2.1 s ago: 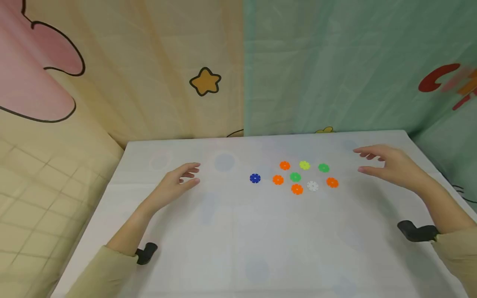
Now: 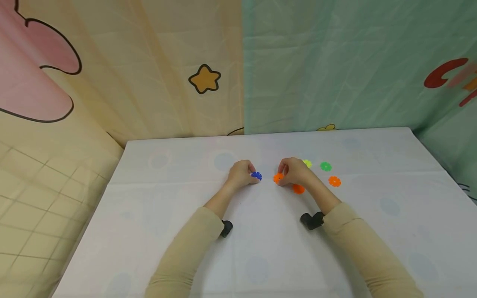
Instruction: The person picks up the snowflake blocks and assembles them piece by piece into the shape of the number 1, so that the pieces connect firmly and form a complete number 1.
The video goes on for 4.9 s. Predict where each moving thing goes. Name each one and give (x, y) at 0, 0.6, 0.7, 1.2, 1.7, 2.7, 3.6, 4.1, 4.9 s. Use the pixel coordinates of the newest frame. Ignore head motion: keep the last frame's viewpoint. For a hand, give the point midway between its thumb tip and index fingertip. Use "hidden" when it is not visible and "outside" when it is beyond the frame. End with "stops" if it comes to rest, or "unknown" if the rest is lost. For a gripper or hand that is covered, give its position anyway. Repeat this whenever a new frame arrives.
blue snowflake block: (256, 175) (259, 177) (259, 177) (260, 178) (261, 181) (263, 187) (261, 188) (262, 191) (261, 197)
orange snowflake block: (279, 178) (279, 178) (280, 177) (279, 177) (279, 175) (275, 178) (272, 179) (270, 181) (266, 186)
left hand: (255, 177) (258, 177) (257, 177) (258, 180) (261, 181) (262, 186) (260, 186) (262, 189) (262, 192)
right hand: (279, 179) (279, 177) (279, 176) (280, 175) (279, 174) (274, 176) (271, 179) (272, 183) (268, 191)

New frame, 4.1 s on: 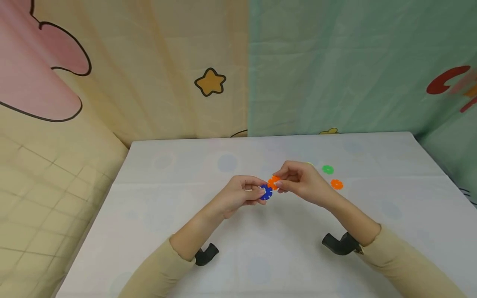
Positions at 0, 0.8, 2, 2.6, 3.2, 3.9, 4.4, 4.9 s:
blue snowflake block: (266, 192) (265, 198) (265, 198) (263, 204) (262, 209) (258, 205) (257, 204) (256, 201)
orange snowflake block: (274, 182) (270, 188) (271, 189) (269, 195) (268, 198) (262, 192) (262, 190) (260, 188)
left hand: (265, 190) (265, 194) (265, 193) (268, 195) (267, 199) (262, 194) (260, 193) (259, 190)
right hand: (275, 184) (272, 192) (272, 190) (268, 194) (283, 186) (333, 172) (339, 181) (335, 185)

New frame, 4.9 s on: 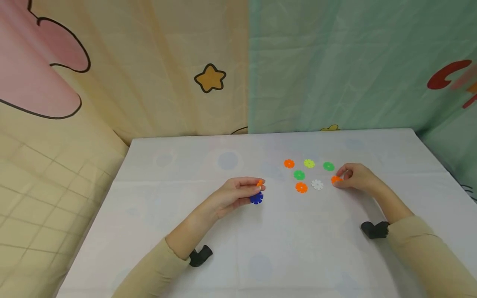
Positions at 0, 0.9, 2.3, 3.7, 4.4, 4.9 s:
orange snowflake block: (337, 180) (324, 176) (274, 177) (266, 170) stops
right hand: (336, 182) (322, 175) (274, 174) (265, 168) stops

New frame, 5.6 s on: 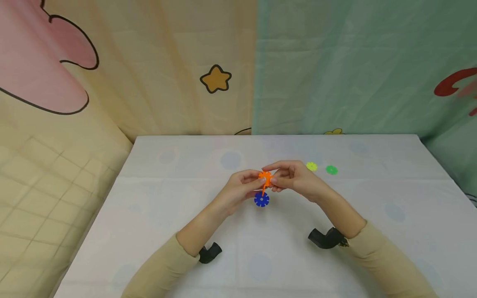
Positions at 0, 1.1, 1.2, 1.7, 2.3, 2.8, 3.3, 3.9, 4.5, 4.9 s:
white snowflake block: hidden hidden (319, 187) (319, 187) (319, 187) (319, 188) (320, 189) (311, 182) (291, 179) (280, 175)
right hand: (266, 176) (306, 177) (312, 178) (327, 178) (320, 186) (318, 188) (319, 188) (312, 180) (291, 178) (281, 172)

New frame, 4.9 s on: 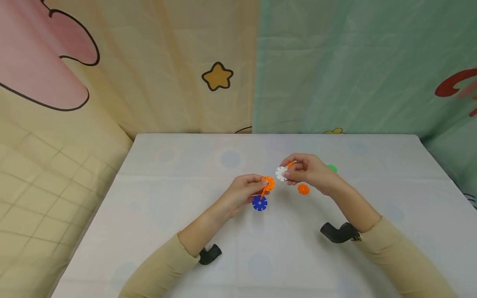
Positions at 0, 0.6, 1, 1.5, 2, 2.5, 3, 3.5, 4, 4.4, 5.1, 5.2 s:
blue snowflake block: (260, 203) (260, 204) (260, 204) (260, 204) (260, 207) (260, 206) (264, 207) (266, 209) (269, 214) (270, 213) (267, 208) (266, 208)
orange snowflake block: (263, 194) (263, 194) (264, 194) (264, 195) (264, 197) (264, 197) (268, 197) (269, 199) (270, 203) (271, 202) (268, 196) (267, 196)
orange snowflake block: (268, 184) (269, 184) (270, 184) (270, 185) (270, 190) (271, 188) (276, 189) (276, 191) (276, 194) (274, 192) (271, 187) (271, 186)
white snowflake block: (282, 174) (276, 172) (276, 171) (274, 174) (272, 177) (273, 178) (278, 178) (277, 180) (276, 181) (276, 179) (272, 175) (271, 175)
left hand: (267, 184) (266, 184) (267, 184) (267, 184) (267, 186) (269, 186) (273, 186) (275, 184) (277, 185) (277, 182) (273, 176) (271, 175)
right hand: (282, 171) (275, 170) (275, 169) (273, 172) (271, 176) (273, 176) (279, 175) (277, 177) (274, 179) (278, 176) (304, 178) (307, 181)

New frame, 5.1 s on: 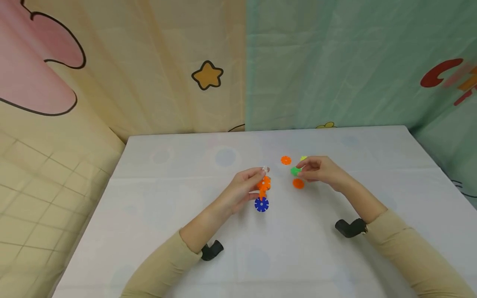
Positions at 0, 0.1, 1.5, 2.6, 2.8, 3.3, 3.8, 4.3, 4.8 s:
blue snowflake block: (262, 204) (261, 204) (256, 206) (253, 212) (251, 211) (255, 210) stops
orange snowflake block: (262, 193) (261, 193) (257, 196) (256, 202) stops
orange snowflake block: (265, 183) (264, 183) (260, 186) (262, 193) stops
white snowflake block: (265, 171) (264, 171) (261, 173) (265, 179) (265, 181) (266, 180) (265, 180) (267, 182) (265, 184)
orange snowflake block: (299, 183) (299, 183) (295, 184) (271, 171) (269, 172) (267, 170) (265, 170) (268, 172) (267, 174)
left hand: (266, 172) (265, 171) (262, 174) (265, 181) (265, 183) (266, 181) (265, 182) (268, 183) (266, 178)
right hand: (297, 173) (301, 176) (296, 184) (271, 170) (270, 170) (268, 168) (266, 170) (269, 170) (270, 172)

